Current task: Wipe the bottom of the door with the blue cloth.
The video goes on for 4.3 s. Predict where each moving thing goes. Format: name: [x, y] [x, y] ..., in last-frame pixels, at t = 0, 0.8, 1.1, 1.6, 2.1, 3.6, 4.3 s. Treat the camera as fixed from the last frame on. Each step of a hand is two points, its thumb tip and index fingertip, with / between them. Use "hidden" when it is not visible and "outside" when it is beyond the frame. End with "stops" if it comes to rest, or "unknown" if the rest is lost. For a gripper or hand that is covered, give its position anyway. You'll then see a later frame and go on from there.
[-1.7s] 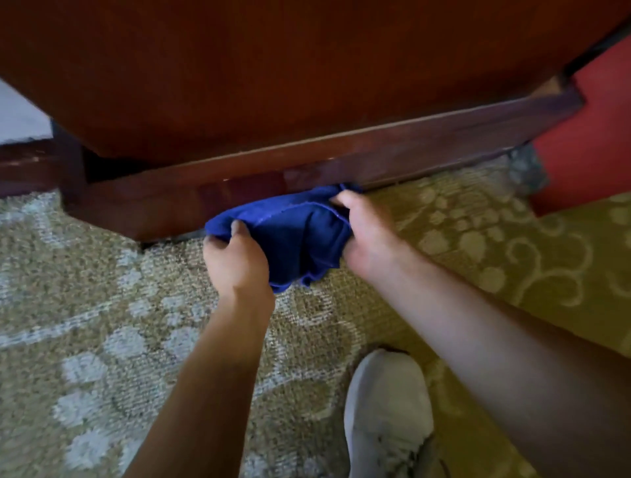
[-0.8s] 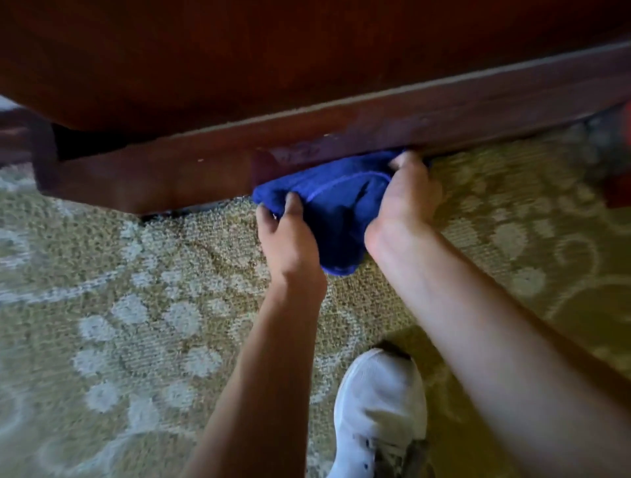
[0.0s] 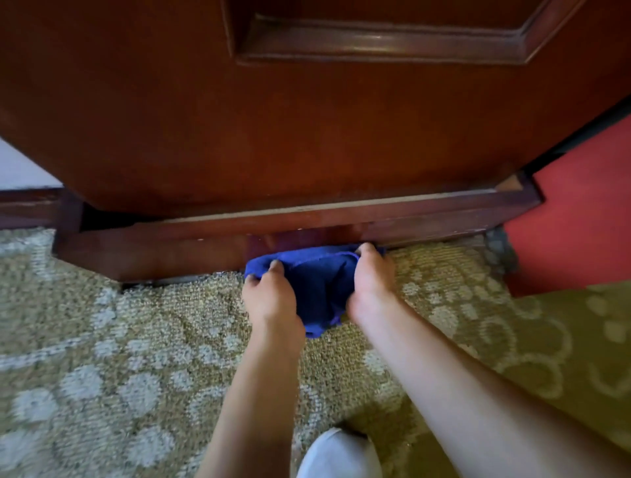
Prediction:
blue cloth: [317, 281] [346, 254] [347, 268] [345, 287] [318, 281] [449, 241] [402, 273]
left hand: [275, 254]/[268, 259] [300, 235]/[311, 240] [309, 249]/[306, 247] [282, 255]/[269, 256] [281, 259]/[279, 262] [471, 199]/[460, 189] [396, 242]/[384, 255]
right hand: [353, 247]/[354, 241] [396, 227]/[396, 221] [387, 237]/[385, 234] [382, 262]/[375, 251] [347, 259]/[344, 252] [444, 263]/[427, 256] [441, 245]/[437, 245]

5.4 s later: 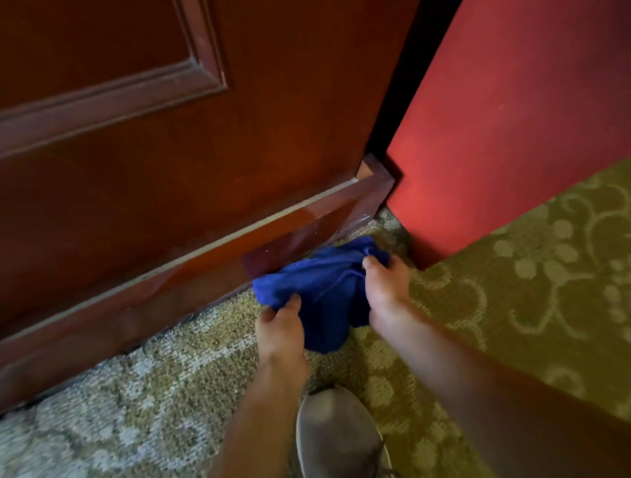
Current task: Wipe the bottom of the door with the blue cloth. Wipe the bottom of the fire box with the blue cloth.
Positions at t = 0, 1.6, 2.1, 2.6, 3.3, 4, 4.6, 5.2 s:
blue cloth: [325, 289] [281, 267] [270, 292] [260, 315] [249, 287] [245, 353] [409, 443] [516, 338]
left hand: [299, 291]/[300, 290] [251, 273]/[270, 252] unknown
right hand: [361, 257]/[363, 251] [292, 193]/[293, 189] unknown

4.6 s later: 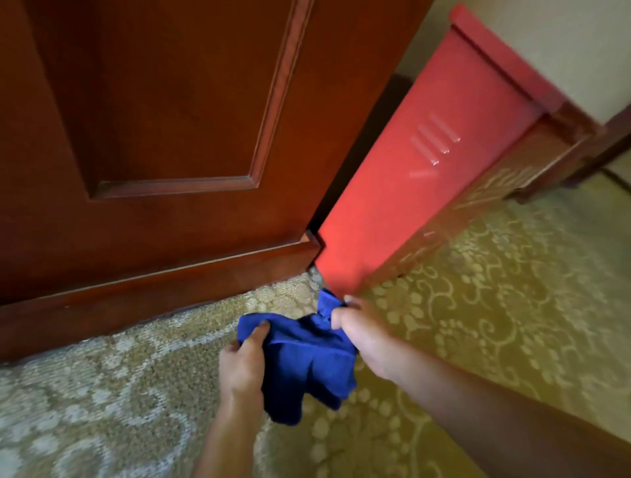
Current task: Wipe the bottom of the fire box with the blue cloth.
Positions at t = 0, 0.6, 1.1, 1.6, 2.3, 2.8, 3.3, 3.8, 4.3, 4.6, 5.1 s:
blue cloth: [300, 361] [354, 331] [452, 296] [459, 280] [503, 257] [447, 234] [390, 241] [384, 236] [387, 231] [398, 227] [399, 227]
left hand: [269, 325]/[268, 337] [339, 319]/[346, 313] [460, 270]/[450, 263] [452, 264]/[441, 263] [499, 257]/[483, 259] [436, 224]/[421, 232] [379, 223]/[367, 228] [373, 223]/[362, 226] [379, 218]/[370, 221] [393, 216]/[384, 215] [394, 216]/[386, 215]
right hand: [333, 326]/[328, 309] [367, 309]/[363, 308] [464, 286]/[459, 286] [470, 279]/[463, 283] [510, 250]/[509, 246] [455, 221]/[448, 222] [394, 222]/[391, 226] [389, 226]/[382, 228] [390, 224]/[382, 225] [394, 223]/[395, 222] [397, 222]/[394, 221]

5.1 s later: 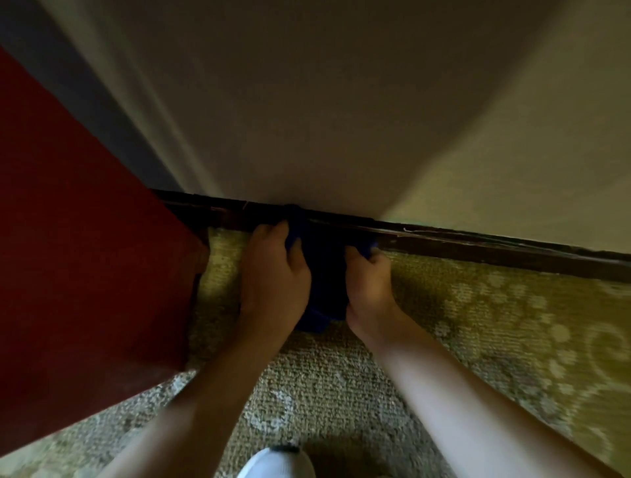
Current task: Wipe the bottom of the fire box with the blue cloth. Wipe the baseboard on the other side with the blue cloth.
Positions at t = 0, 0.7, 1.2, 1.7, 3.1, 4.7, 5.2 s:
blue cloth: [323, 266] [293, 254] [293, 265] [272, 261] [371, 265] [356, 287] [450, 308]
left hand: [290, 230]/[284, 219] [254, 227]/[239, 215] [247, 236]/[237, 226] [239, 246]/[232, 231] [344, 241]/[330, 221] unknown
right hand: [343, 251]/[337, 245] [307, 242]/[313, 237] [313, 229]/[311, 225] [309, 227]/[315, 227] [398, 243]/[396, 247] [398, 237]/[394, 235] [515, 268]/[484, 263]

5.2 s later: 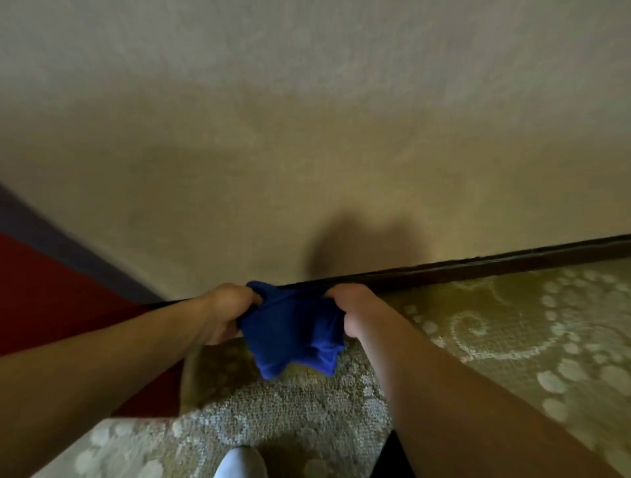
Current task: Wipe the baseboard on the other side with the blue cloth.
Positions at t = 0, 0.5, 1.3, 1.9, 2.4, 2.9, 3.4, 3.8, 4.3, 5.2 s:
blue cloth: [292, 329] [325, 349] [366, 313] [350, 307] [371, 308] [376, 307] [351, 315] [364, 306] [351, 323] [420, 317]
left hand: [254, 314]/[263, 313] [291, 323]/[301, 326] [333, 295]/[338, 301] [321, 296]/[315, 286] [346, 296]/[344, 284] [353, 302]/[354, 295] [327, 310]/[327, 300] [339, 293]/[337, 288] [315, 307]/[322, 309] [382, 296]/[373, 302]
right hand: [326, 299]/[325, 300] [344, 308]/[342, 314] [386, 288]/[388, 297] [363, 297]/[360, 296] [389, 288]/[386, 290] [406, 276]/[410, 275] [376, 283]/[378, 278] [394, 280]/[395, 281] [362, 292]/[363, 287] [447, 289]/[451, 287]

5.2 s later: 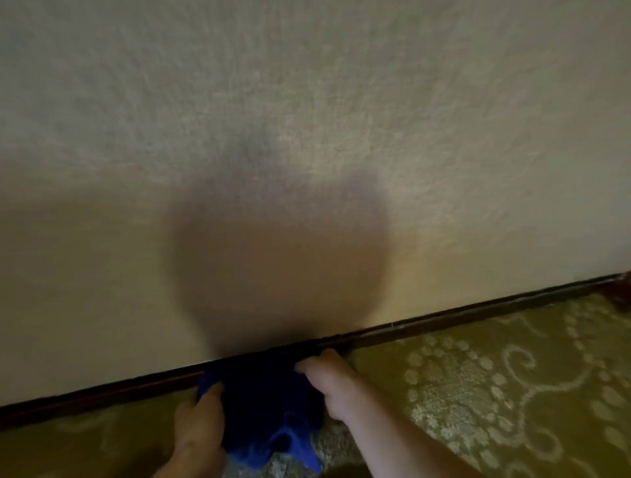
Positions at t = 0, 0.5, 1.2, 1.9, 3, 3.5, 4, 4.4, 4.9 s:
blue cloth: [268, 406] [314, 381] [317, 378] [304, 379] [340, 365] [346, 369] [375, 362] [342, 355] [344, 354]
left hand: [221, 384]/[217, 389] [279, 360]/[276, 374] [299, 349]/[279, 348] [272, 355]/[278, 358] [308, 347]/[306, 350] [321, 339]/[315, 330] [348, 331]/[343, 325] [308, 355]/[307, 357] [307, 357]/[305, 360]
right hand: [296, 367]/[309, 358] [328, 352]/[332, 350] [340, 348]/[344, 357] [330, 341]/[328, 342] [356, 338]/[363, 343] [353, 347]/[357, 353] [378, 337]/[379, 338] [369, 321]/[375, 315] [371, 324]/[380, 318]

